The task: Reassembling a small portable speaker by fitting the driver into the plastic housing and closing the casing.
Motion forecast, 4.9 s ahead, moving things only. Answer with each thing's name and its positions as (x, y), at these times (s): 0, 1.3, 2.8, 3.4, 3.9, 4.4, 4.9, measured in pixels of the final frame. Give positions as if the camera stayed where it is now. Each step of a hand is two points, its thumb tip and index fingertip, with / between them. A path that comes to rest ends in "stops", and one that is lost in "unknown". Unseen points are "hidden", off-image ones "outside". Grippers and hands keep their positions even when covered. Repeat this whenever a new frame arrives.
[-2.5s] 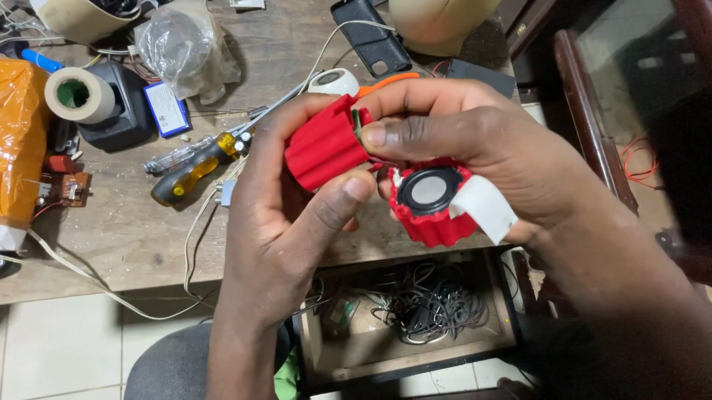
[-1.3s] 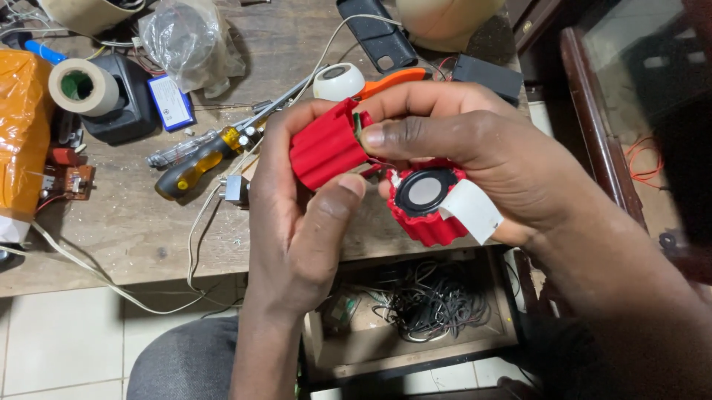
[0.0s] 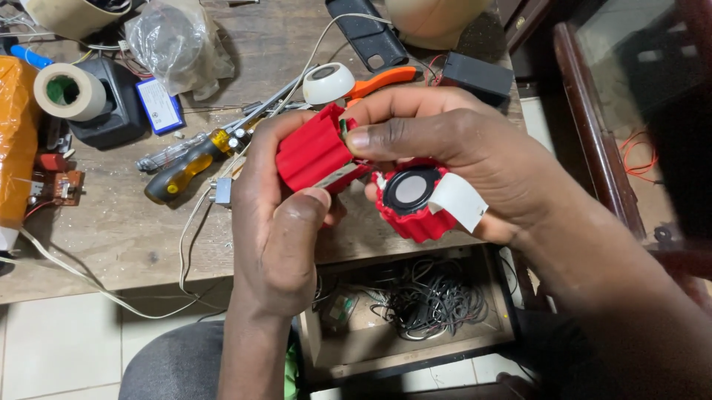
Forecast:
red speaker housing half with circuit board: (319, 151) (330, 141) (252, 122) (253, 118) (256, 130) (258, 131) (262, 130)
red speaker housing half with driver and white label: (416, 199) (349, 217) (329, 148) (345, 137) (347, 151) (339, 134) (332, 117)
left hand: (316, 194)/(321, 124) (337, 157)/(326, 89) (259, 131)/(243, 92) (266, 128)/(225, 82) (260, 135)/(243, 106) (252, 122)/(254, 91) (262, 123)/(270, 107)
right hand: (355, 142)/(340, 135) (344, 136)/(342, 108) (349, 146)/(311, 112) (351, 90)/(321, 120) (358, 88)/(304, 129) (369, 157)/(312, 111) (357, 94)/(324, 121)

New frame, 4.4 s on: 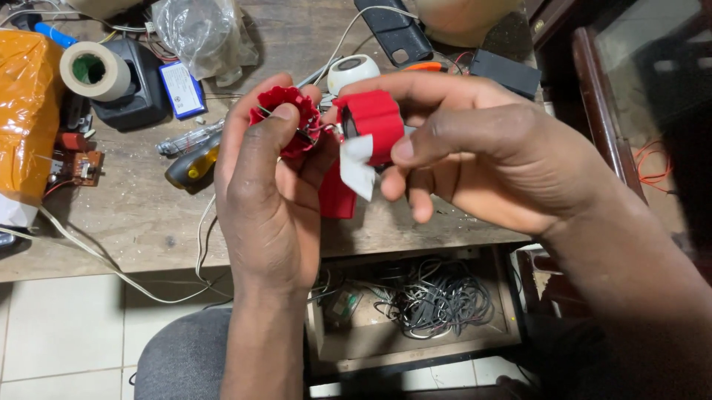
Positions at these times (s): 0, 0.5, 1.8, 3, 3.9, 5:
red speaker housing half with circuit board: (286, 120) (290, 120) (307, 129) (307, 128) (311, 123) (361, 175)
red speaker housing half with driver and white label: (370, 127) (365, 109) (383, 113) (373, 123) (388, 136) (371, 104)
left hand: (284, 111)/(282, 81) (293, 112)/(297, 97) (337, 132)/(317, 79) (335, 134)/(290, 72) (352, 151)/(287, 85) (351, 135)/(353, 138)
right hand: (402, 151)/(342, 103) (395, 87)/(354, 114) (401, 94)/(362, 96) (392, 124)/(366, 103) (418, 147)/(371, 105) (388, 81)/(373, 120)

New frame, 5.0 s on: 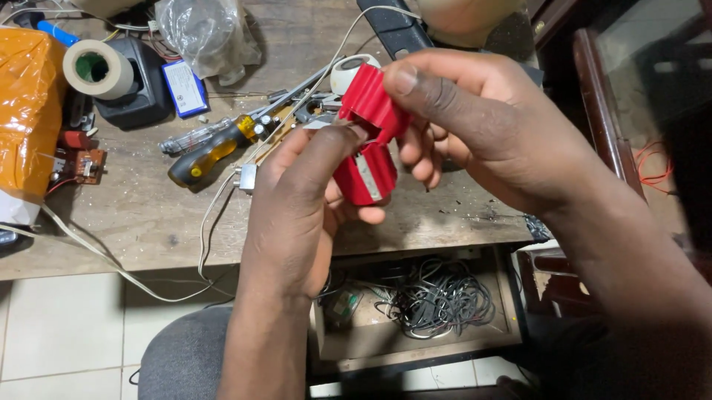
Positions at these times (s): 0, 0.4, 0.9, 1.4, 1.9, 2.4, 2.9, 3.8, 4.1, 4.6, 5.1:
red speaker housing half with circuit board: (365, 173) (370, 177) (371, 167) (371, 154) (381, 138) (376, 150) (372, 145) (368, 146) (353, 147) stops
red speaker housing half with driver and white label: (375, 102) (379, 104) (384, 110) (394, 96) (404, 91) (405, 102) (409, 96) (406, 102) (406, 111) (413, 112) (414, 107)
left hand: (355, 133)/(356, 136) (361, 134)/(370, 138) (358, 138)/(360, 145) (357, 123)/(376, 120) (401, 163)/(373, 116) (406, 170)/(383, 119) (409, 169)/(374, 113) (401, 166)/(371, 103) (376, 172)/(348, 99) (370, 168)/(347, 101) (351, 179)/(345, 105)
right hand: (393, 79)/(377, 118) (392, 70)/(382, 125) (410, 112)/(377, 81) (423, 88)/(391, 73) (414, 62)/(415, 99) (409, 90)/(406, 90) (426, 87)/(409, 73) (426, 108)/(397, 76) (433, 135)/(393, 69) (431, 152)/(409, 62) (453, 137)/(405, 62)

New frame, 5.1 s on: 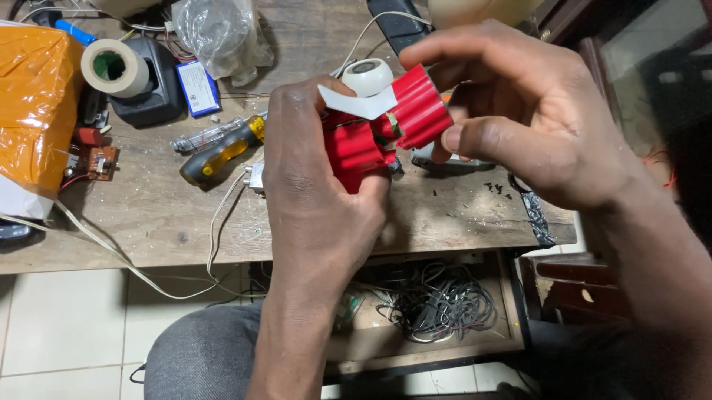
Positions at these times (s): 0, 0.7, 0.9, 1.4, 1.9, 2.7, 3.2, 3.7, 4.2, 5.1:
red speaker housing half with circuit board: (354, 146) (356, 144) (355, 138) (363, 136) (364, 138) (357, 136) (350, 133) (310, 106) (345, 87) (361, 82)
red speaker housing half with driver and white label: (417, 107) (412, 107) (412, 99) (409, 89) (407, 87) (400, 96) (393, 109) (370, 108) (372, 119) (361, 133)
left hand: (354, 176)/(350, 103) (371, 168)/(351, 97) (382, 167)/(357, 98) (402, 159)/(375, 111) (400, 159)/(371, 108) (402, 152)/(373, 105) (394, 155)/(353, 78) (413, 157)/(306, 69) (346, 117)/(338, 61) (341, 153)/(338, 72)
right hand: (455, 137)/(410, 63) (443, 133)/(404, 69) (444, 118)/(407, 65) (446, 89)/(414, 57) (441, 95)/(410, 55) (421, 122)/(409, 71) (410, 141)/(389, 76) (388, 153)/(389, 71) (351, 188)/(382, 74) (361, 176)/(379, 72)

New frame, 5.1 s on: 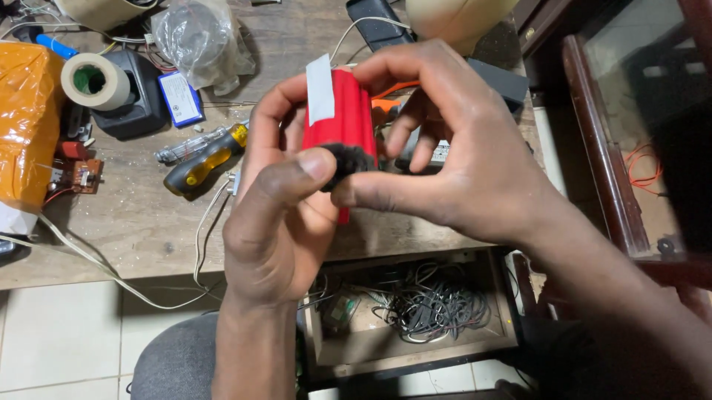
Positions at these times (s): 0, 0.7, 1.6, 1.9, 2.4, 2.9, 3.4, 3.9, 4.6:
red speaker housing half with circuit board: (337, 94) (295, 144) (332, 170) (328, 163) (331, 170) (325, 166) (319, 174) (322, 178) (322, 166)
red speaker housing half with driver and white label: (339, 144) (271, 204) (312, 229) (303, 225) (307, 227) (300, 224) (289, 230) (300, 228) (294, 214)
left hand: (317, 167)/(316, 84) (208, 125)/(279, 100) (261, 163)/(337, 128) (248, 163)/(328, 126) (237, 165)/(327, 127) (223, 148)/(316, 121) (218, 148)/(305, 125) (255, 161)/(329, 134) (230, 124)/(314, 120)
right hand: (341, 187)/(355, 83) (323, 201)/(345, 110) (368, 129)/(383, 120) (325, 249)/(356, 105) (365, 128)/(370, 122) (329, 193)/(348, 122) (358, 137)/(341, 138) (333, 163)/(363, 151) (343, 147)/(340, 142)

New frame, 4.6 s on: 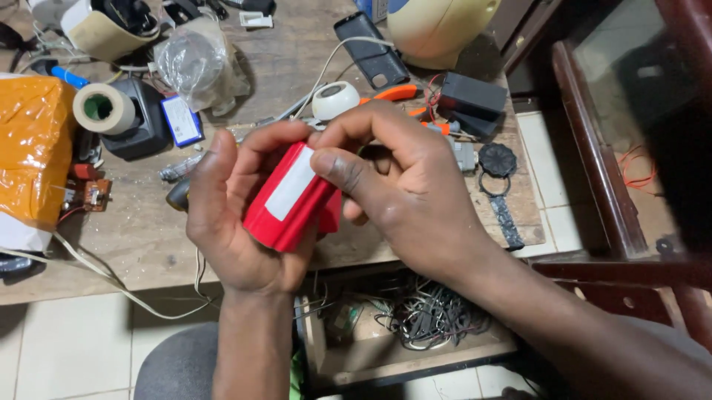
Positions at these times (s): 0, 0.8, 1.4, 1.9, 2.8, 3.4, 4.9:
red speaker housing half with circuit board: (304, 174) (327, 160) (295, 161) (317, 169) (378, 189) (346, 174) hidden
red speaker housing half with driver and white label: (278, 220) (272, 174) (243, 175) (267, 179) (340, 193) (296, 182) (380, 203)
left hand: (216, 139)/(296, 133) (221, 124)/(318, 126) (222, 139)/(280, 128) (247, 148)/(313, 135) (335, 152)/(393, 157) (277, 150)/(297, 136) (390, 225)/(386, 185)
right hand: (319, 156)/(319, 152) (312, 201)/(312, 125) (422, 170)/(420, 182) (409, 202)/(432, 205) (382, 182)/(380, 171) (417, 167)/(412, 169) (441, 206)/(438, 207)

